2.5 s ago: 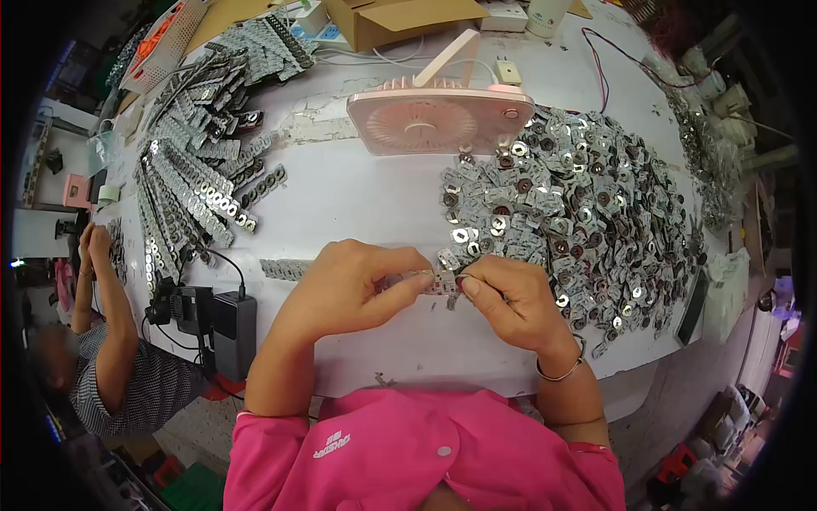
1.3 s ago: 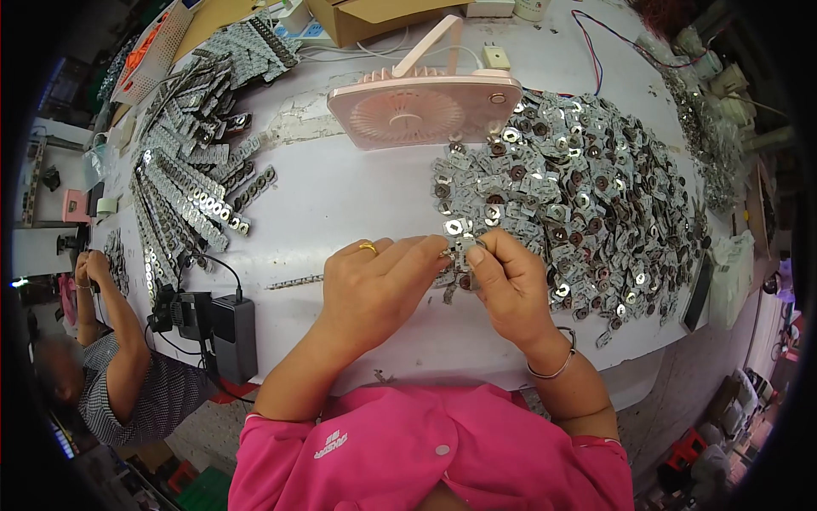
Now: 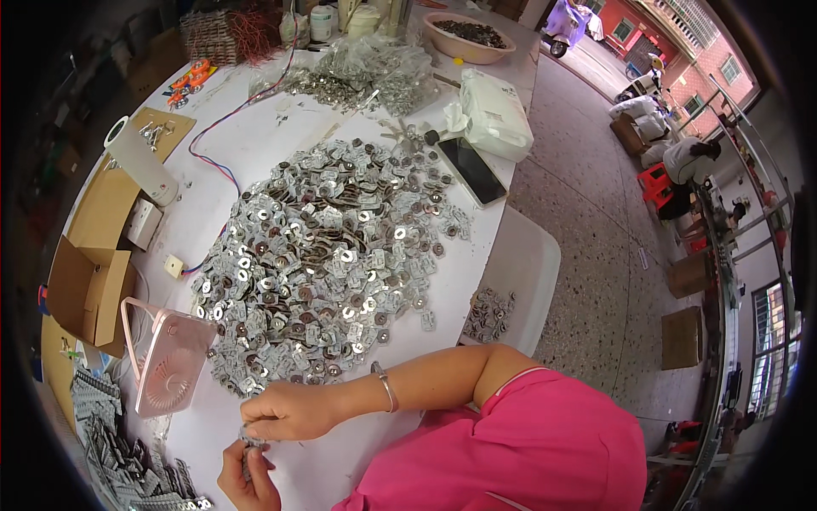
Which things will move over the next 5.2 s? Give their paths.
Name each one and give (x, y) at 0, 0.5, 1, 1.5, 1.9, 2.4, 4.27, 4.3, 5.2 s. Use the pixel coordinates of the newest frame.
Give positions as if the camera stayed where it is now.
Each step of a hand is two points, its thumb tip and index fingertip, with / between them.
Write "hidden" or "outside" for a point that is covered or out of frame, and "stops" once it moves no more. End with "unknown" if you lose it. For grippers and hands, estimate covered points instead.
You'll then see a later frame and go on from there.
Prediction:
gray strip of metal parts: (253, 450) (246, 433) (252, 455) (254, 453) (251, 414) (268, 461) (258, 459) (258, 458) (266, 465)
left hand: (252, 450)/(253, 442) (241, 437)/(238, 426) (265, 431)/(254, 419) (264, 424)/(254, 415) (248, 424)/(246, 412) (260, 456)/(274, 464) (269, 430)/(255, 418) (271, 431)/(257, 418) (268, 463)/(278, 467)
right hand: (253, 438)/(267, 437) (256, 415)/(273, 410) (266, 408)/(283, 405) (264, 400)/(280, 399) (253, 387)/(269, 378) (267, 450)/(280, 454) (266, 404)/(280, 412) (265, 403)/(279, 411) (273, 457)/(288, 458)

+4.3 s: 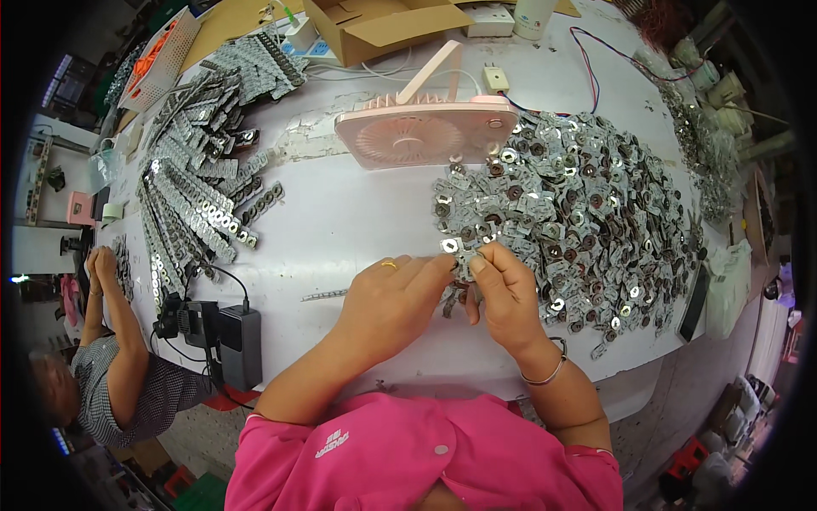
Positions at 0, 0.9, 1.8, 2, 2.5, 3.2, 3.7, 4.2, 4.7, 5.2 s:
gray strip of metal parts: (389, 281) (399, 300) (399, 289) (402, 283) (409, 286) (406, 301) (404, 282) (413, 269) (411, 290) (400, 294)
left hand: (436, 279)/(447, 260) (400, 298)/(394, 306) (435, 284)/(445, 269) (436, 277)/(447, 257) (428, 295)/(421, 287) (431, 311)/(429, 306) (439, 283)/(443, 266) (435, 277)/(451, 252) (428, 303)/(425, 299) (425, 307)/(422, 303)
right hand: (471, 260)/(467, 277) (426, 306)/(424, 317) (470, 272)/(470, 284) (477, 262)/(480, 276) (465, 287)/(475, 293) (457, 301)/(460, 309) (470, 276)/(474, 285) (487, 256)/(493, 260) (465, 297)/(456, 307) (456, 298)/(457, 311)

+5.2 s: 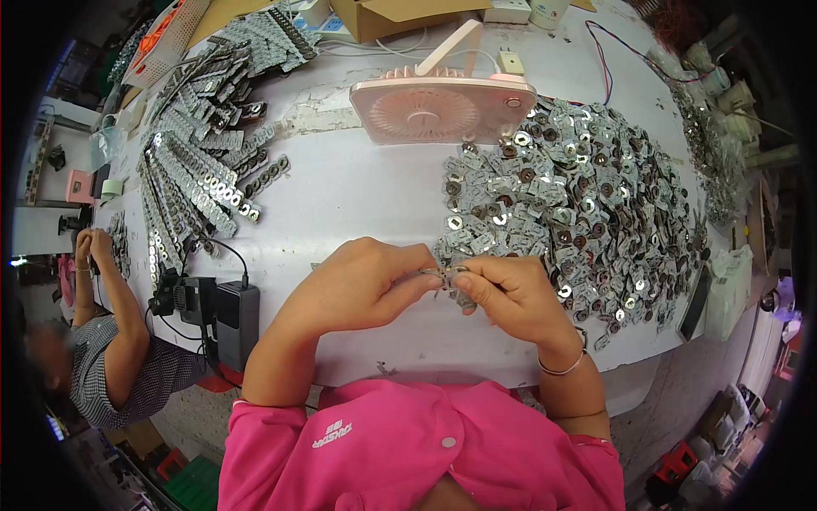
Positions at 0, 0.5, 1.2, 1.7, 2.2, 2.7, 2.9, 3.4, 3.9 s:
gray strip of metal parts: (402, 272) (414, 261) (432, 243) (434, 280) (449, 251) (457, 248) (455, 235) (434, 270) (459, 251)
left hand: (428, 286)/(424, 282) (441, 262)/(448, 246) (436, 256)/(455, 234) (441, 293)/(442, 294) (446, 267)/(450, 256) (450, 260)/(458, 241) (440, 257)/(447, 233) (439, 286)/(430, 283) (447, 264)/(454, 246)
right hand: (460, 277)/(460, 291) (476, 254)/(477, 263) (495, 240)/(494, 237) (467, 279)/(470, 293) (481, 253)/(483, 263) (487, 241)/(484, 253) (487, 237)/(489, 232) (461, 279)/(467, 295) (483, 255)/(481, 269)

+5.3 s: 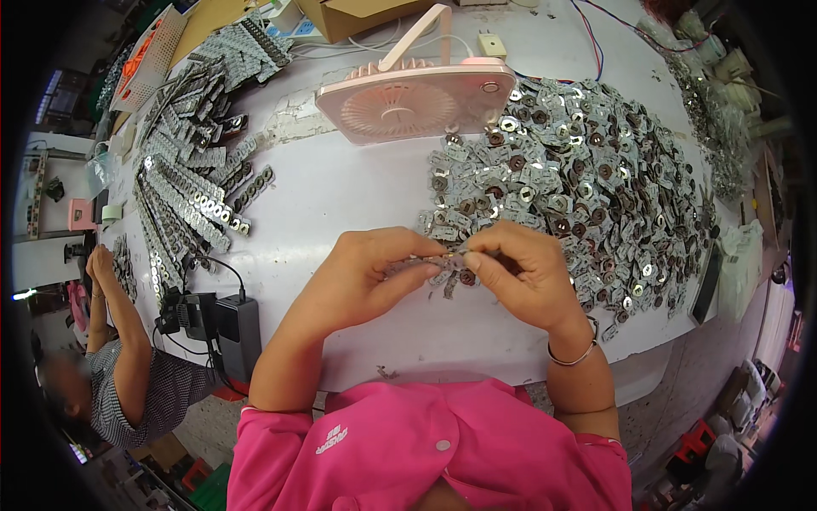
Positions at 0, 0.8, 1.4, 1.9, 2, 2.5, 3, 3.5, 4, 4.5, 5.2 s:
gray strip of metal parts: (428, 261) (412, 249) (446, 244) (416, 248) (417, 253) (409, 264) (447, 245) (429, 242) (415, 262) (455, 242) (433, 262)
left hand: (427, 270)/(433, 253) (429, 246)/(431, 228) (440, 255)/(443, 239) (429, 255)/(428, 238) (423, 261)/(422, 245) (431, 271)/(429, 252) (440, 257)/(447, 241) (434, 249)/(438, 232) (427, 277)/(424, 261) (432, 253)/(434, 238) (428, 265)/(430, 252)
right hand: (474, 257)/(473, 254) (458, 261)/(456, 265) (477, 238)/(475, 251) (471, 246)/(472, 239) (466, 258)/(462, 252) (465, 251)/(461, 266) (474, 242)/(472, 261) (473, 250)/(470, 245) (468, 260)/(459, 273) (468, 248)/(468, 262) (460, 267)/(454, 274)

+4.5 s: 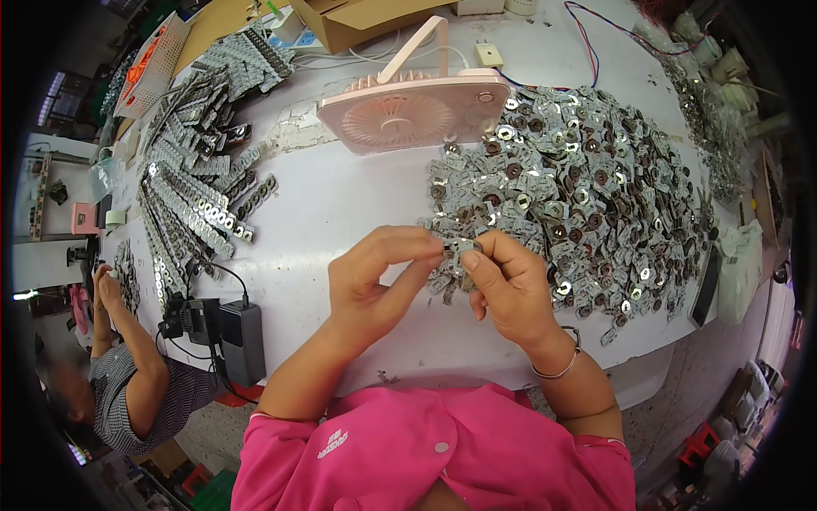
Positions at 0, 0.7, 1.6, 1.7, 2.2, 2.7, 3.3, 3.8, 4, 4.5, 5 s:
gray strip of metal parts: (453, 249) (432, 269) (458, 249) (458, 249) (451, 263) (455, 259) (464, 246) (467, 247) (464, 243) (457, 246) (454, 263)
left hand: (431, 260)/(433, 245) (427, 272)/(428, 259) (441, 265)/(444, 248) (442, 260)/(445, 242) (435, 262)/(433, 246) (441, 271)/(441, 251) (436, 259)/(443, 243) (447, 258)/(453, 241) (443, 256)/(444, 236) (434, 258)/(438, 234) (441, 273)/(447, 251)
right hand: (466, 255)/(466, 268) (458, 273)/(453, 281) (474, 241)/(471, 258) (478, 240)/(480, 255) (468, 267)/(463, 270) (474, 251)/(470, 268) (471, 252)/(473, 268) (481, 241)/(483, 258) (481, 243)/(486, 255) (473, 256)/(469, 253) (462, 271)/(456, 269)

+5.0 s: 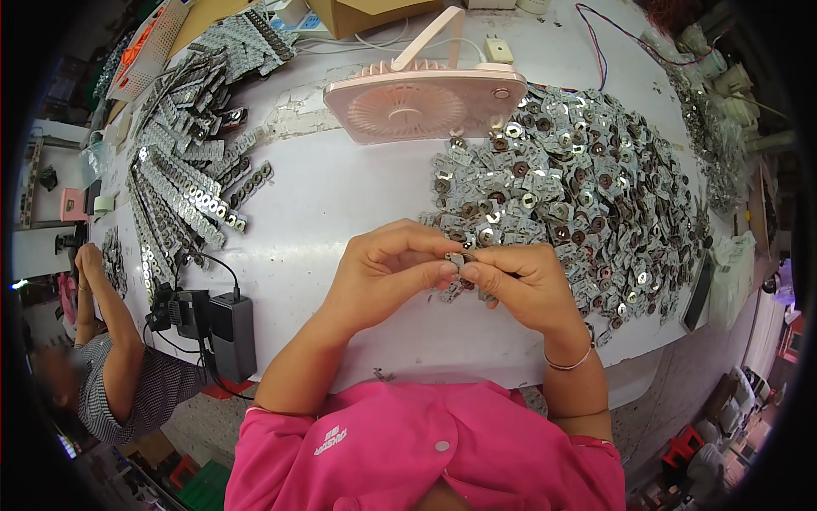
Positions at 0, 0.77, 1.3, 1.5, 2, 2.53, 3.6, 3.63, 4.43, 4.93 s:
gray strip of metal parts: (458, 261) (456, 254) (471, 241) (473, 250) hidden hidden hidden hidden hidden hidden
gray strip of metal parts: (249, 184) (249, 184) (249, 184) (249, 184) (236, 205) (349, 239) (362, 278) (363, 277) (356, 274) (368, 281)
left hand: (445, 270)/(452, 248) (441, 255)/(453, 241) (455, 265)/(456, 239) (461, 268)/(460, 245) (304, 206)/(281, 171) (473, 259)/(482, 224) (429, 269)/(430, 244) (428, 270)/(430, 247) (420, 273)/(419, 265) (439, 281)/(442, 267)
right hand: (467, 269)/(460, 266) (463, 254)/(451, 265) (482, 238)/(471, 250) (482, 245)/(482, 249) (535, 218)/(534, 220) (516, 235)/(516, 234) (474, 255)/(474, 252) (472, 258)/(473, 254) (459, 276)/(459, 265) (471, 260)/(469, 269)

